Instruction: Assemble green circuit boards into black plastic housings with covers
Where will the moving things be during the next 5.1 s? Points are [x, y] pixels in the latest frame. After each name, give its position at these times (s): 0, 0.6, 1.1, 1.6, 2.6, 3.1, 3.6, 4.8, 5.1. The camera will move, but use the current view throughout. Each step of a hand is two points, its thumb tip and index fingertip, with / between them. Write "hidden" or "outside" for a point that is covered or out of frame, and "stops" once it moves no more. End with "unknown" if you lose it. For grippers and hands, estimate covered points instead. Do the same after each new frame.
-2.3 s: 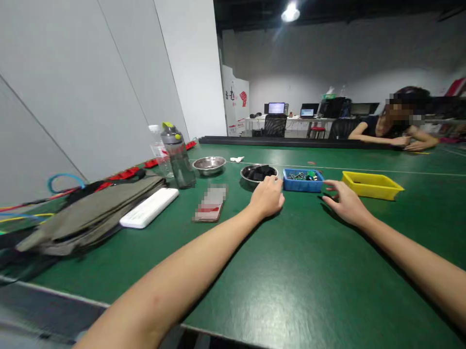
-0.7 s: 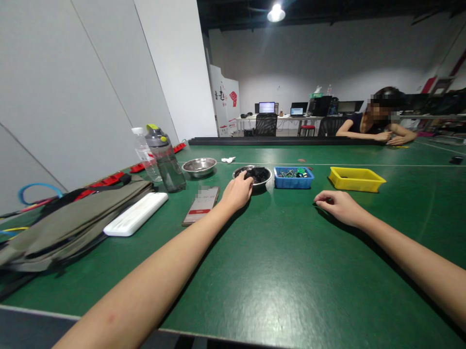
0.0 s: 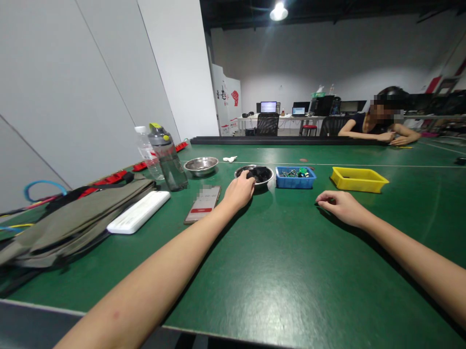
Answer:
steel bowl of black plastic parts: [255, 175] [255, 175] [254, 176] [263, 194] [293, 221] [295, 222] [260, 178] [255, 177] [255, 177]
black plastic housing: hidden hidden hidden hidden hidden [304, 196] [320, 186] [291, 207] [290, 208]
left hand: [252, 186]/[252, 185] [252, 185]/[253, 186] [253, 186]/[253, 187] [287, 212]/[282, 208] [299, 262]/[306, 208] [270, 214]/[275, 213] [250, 189]/[251, 183] [294, 220]/[292, 203] [289, 215]/[294, 203]
right hand: [318, 203]/[316, 205] [318, 203]/[315, 206] [318, 203]/[315, 206] [318, 201]/[316, 205] [292, 244]/[297, 238] [308, 207]/[309, 206] [321, 189]/[322, 192] [295, 212]/[291, 202] [294, 216]/[290, 202]

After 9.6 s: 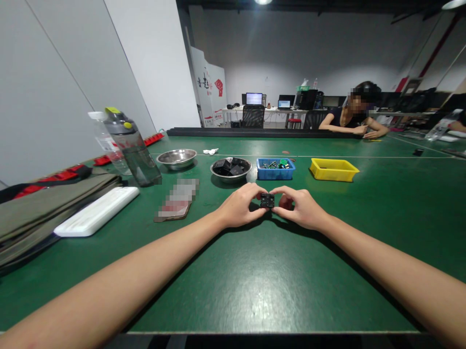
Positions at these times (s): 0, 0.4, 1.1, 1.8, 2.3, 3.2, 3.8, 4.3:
left hand: [266, 209]/[267, 198] [266, 209]/[267, 198] [266, 209]/[268, 199] [267, 208]/[267, 198] [266, 209]/[267, 198] [252, 189]/[254, 202] [253, 194]/[253, 208] [251, 197]/[254, 207]

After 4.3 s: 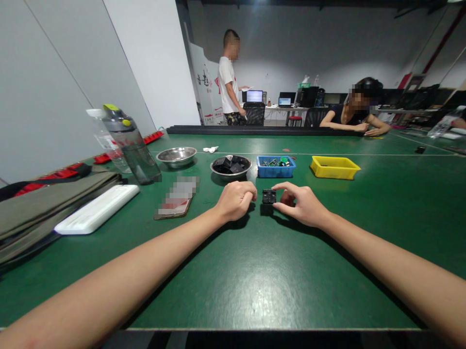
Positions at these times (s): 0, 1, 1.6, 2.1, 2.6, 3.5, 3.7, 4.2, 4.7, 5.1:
black plastic housing: [269, 196] [269, 196] [268, 197] [262, 193] [260, 201] [269, 218] stops
blue tray of circuit boards: [276, 167] [276, 167] [276, 167] [276, 167] [277, 166] [279, 180] [278, 178] [272, 178] [270, 178] [264, 179]
left hand: [251, 195]/[254, 205] [250, 195]/[255, 205] [267, 207]/[270, 192] [260, 202]/[264, 191] [260, 209]/[262, 198] [270, 230]/[268, 216] [266, 205]/[264, 201] [257, 190]/[263, 188] [259, 189]/[257, 190] [265, 192]/[274, 180]
right hand: [274, 205]/[270, 193] [273, 205]/[270, 193] [273, 206]/[269, 193] [282, 185]/[280, 172] [288, 176]/[288, 162] [287, 193]/[291, 190] [288, 191]/[288, 189] [288, 192]/[283, 192] [286, 191]/[282, 192] [281, 194]/[276, 194]

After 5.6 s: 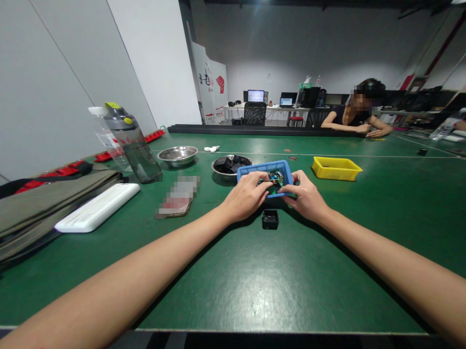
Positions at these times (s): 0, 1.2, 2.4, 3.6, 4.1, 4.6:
black plastic housing: [270, 219] [270, 219] [250, 196] stops
blue tray of circuit boards: [266, 179] [280, 168] stops
small green circuit board: [272, 182] [264, 182] [270, 195] stops
left hand: [266, 192]/[273, 186] [260, 189]/[266, 191] [254, 203]/[254, 195] [263, 196]/[262, 198] [265, 198]/[264, 191] [266, 200]/[268, 192]
right hand: [283, 195]/[277, 195] [293, 177]/[292, 168] [276, 197]/[271, 192] [270, 196]/[272, 197] [271, 196]/[274, 195] [269, 203]/[269, 187]

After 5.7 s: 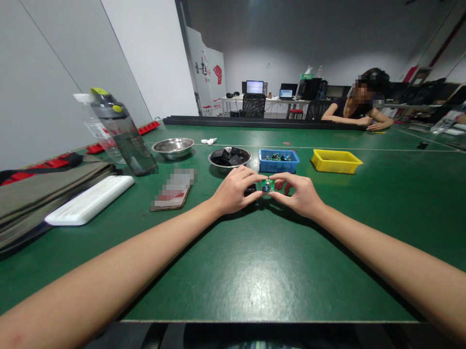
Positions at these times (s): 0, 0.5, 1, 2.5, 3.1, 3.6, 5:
left hand: [264, 192]/[267, 182] [264, 193]/[266, 183] [264, 192]/[266, 183] [262, 189]/[266, 192] [268, 196]/[269, 183] [268, 195]/[268, 184] [259, 198]/[256, 189]

